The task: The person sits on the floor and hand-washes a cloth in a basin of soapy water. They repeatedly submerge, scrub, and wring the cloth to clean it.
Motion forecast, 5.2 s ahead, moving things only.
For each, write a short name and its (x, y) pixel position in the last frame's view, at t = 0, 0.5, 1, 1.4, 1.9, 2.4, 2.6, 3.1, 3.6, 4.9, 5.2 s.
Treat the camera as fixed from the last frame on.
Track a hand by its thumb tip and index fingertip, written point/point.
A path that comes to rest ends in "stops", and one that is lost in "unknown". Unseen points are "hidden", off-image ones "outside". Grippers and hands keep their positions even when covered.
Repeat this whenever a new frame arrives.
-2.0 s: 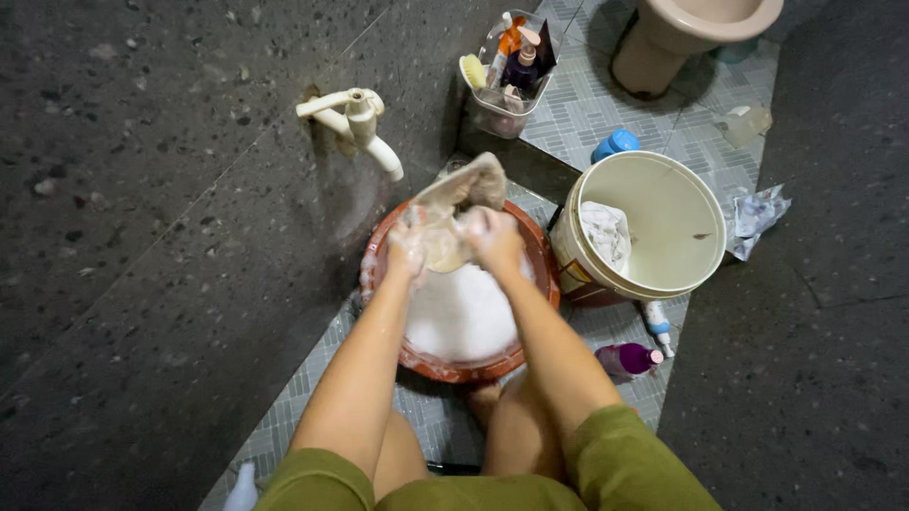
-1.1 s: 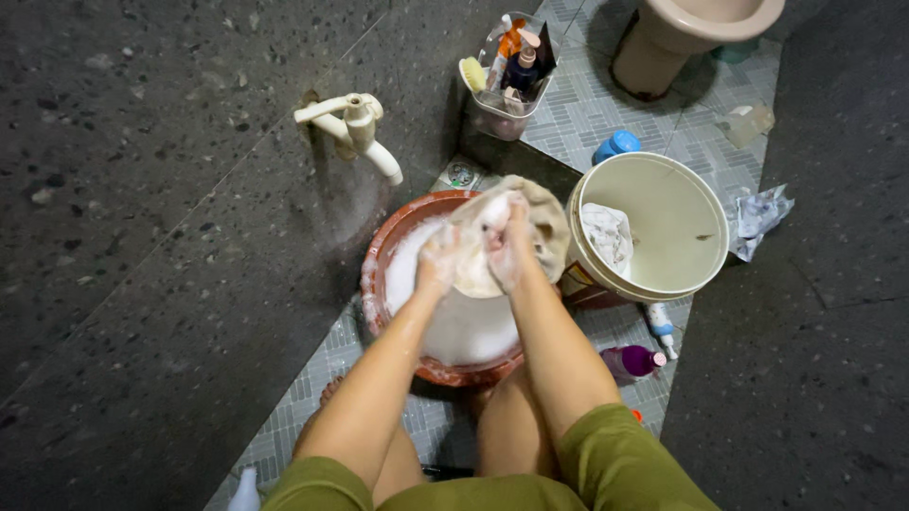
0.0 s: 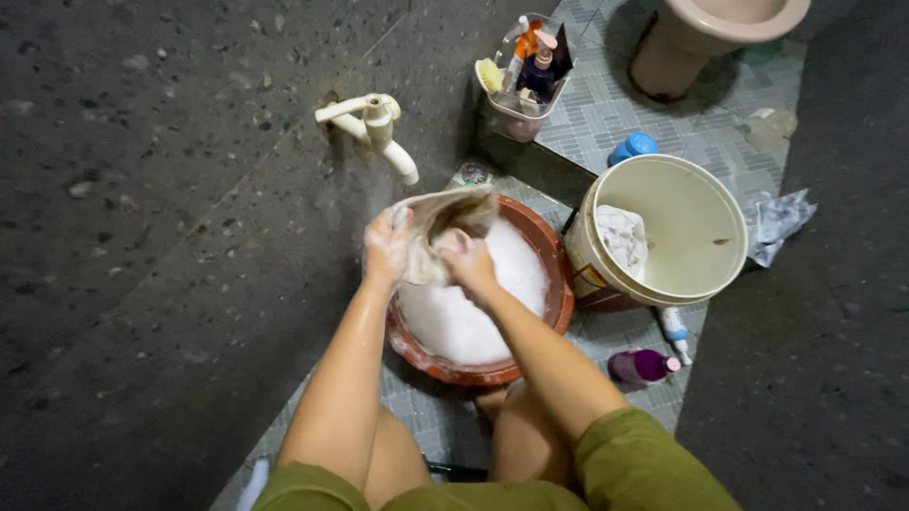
beige baseball cap: (442, 227) (451, 215) (453, 254) (468, 247) (489, 228) (488, 221) (480, 212) (483, 205) (467, 190) stops
small pale pink scrub brush: (450, 244) (423, 250) (569, 189) (505, 186) (543, 186) (610, 172) (501, 213) (473, 205) (469, 204) (453, 216) (461, 209)
left hand: (410, 211)/(412, 207) (403, 200)/(409, 204) (408, 209)/(415, 210) (418, 199)/(430, 189) (461, 223)/(488, 231) (444, 208)/(484, 211) (446, 210)/(482, 213) (440, 214)/(469, 214) (427, 209)/(457, 202) (425, 209)/(448, 204) (437, 217)/(459, 214)
right hand: (439, 252)/(449, 231) (410, 265)/(429, 245) (523, 211)/(545, 198) (509, 228)/(512, 216) (528, 211)/(526, 204) (577, 195)/(598, 190) (493, 242)/(505, 224) (450, 209)/(476, 183) (458, 211)/(471, 184) (438, 224)/(449, 198) (453, 216)/(465, 194)

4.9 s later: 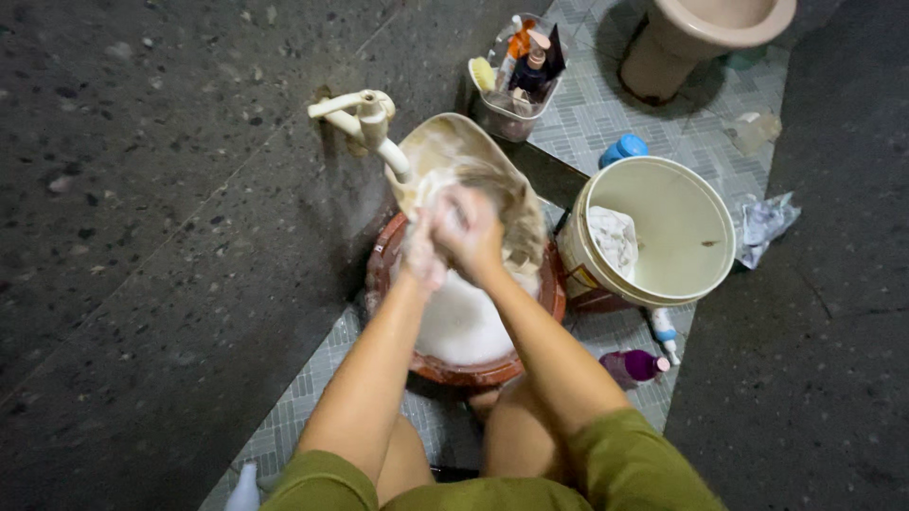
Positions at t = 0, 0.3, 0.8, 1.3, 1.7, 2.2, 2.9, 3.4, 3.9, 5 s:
beige baseball cap: (469, 187) (470, 190) (461, 205) (449, 243) (472, 238) (472, 189) (463, 182) (456, 199) (444, 209) (441, 216)
small pale pink scrub brush: (452, 212) (460, 205) (475, 201) (512, 204) (499, 228) (484, 257) (503, 222) (460, 224) (467, 245) (466, 253)
left hand: (424, 206)/(446, 200) (435, 214)/(457, 211) (440, 227)/(449, 234) (418, 226)/(411, 231) (439, 221)/(424, 190) (453, 211)/(473, 208) (429, 200)/(463, 192) (420, 198)/(457, 192) (386, 190)/(433, 181) (397, 198)/(431, 193)
right hand: (437, 220)/(448, 194) (452, 212)/(464, 190) (459, 204)/(479, 189) (499, 198)/(509, 186) (511, 213)/(509, 204) (496, 229)/(489, 226) (483, 230)/(499, 200) (446, 236)/(458, 204) (457, 264)/(454, 226) (445, 265)/(459, 229)

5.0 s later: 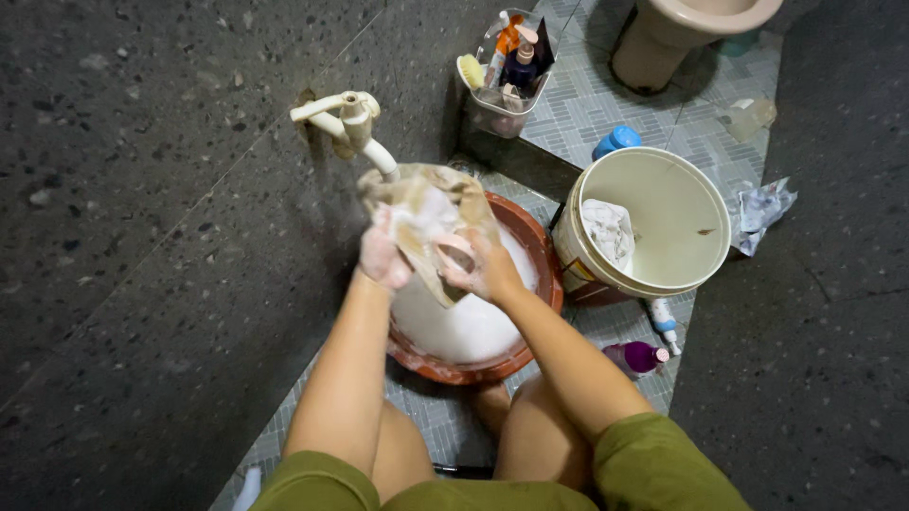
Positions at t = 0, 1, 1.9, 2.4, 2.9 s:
beige baseball cap: (430, 221) (441, 225) (447, 282) (465, 274) (473, 266)
small pale pink scrub brush: (456, 257) (471, 238) (478, 225) (512, 220) (507, 195)
left hand: (386, 206)/(419, 198) (421, 216)/(430, 206) (427, 204)/(465, 214) (436, 253)/(449, 213) (456, 243)/(463, 232)
right hand: (435, 270)/(448, 233) (461, 235)/(483, 212) (474, 266)/(481, 231) (524, 242)/(505, 232) (507, 218)/(517, 216)

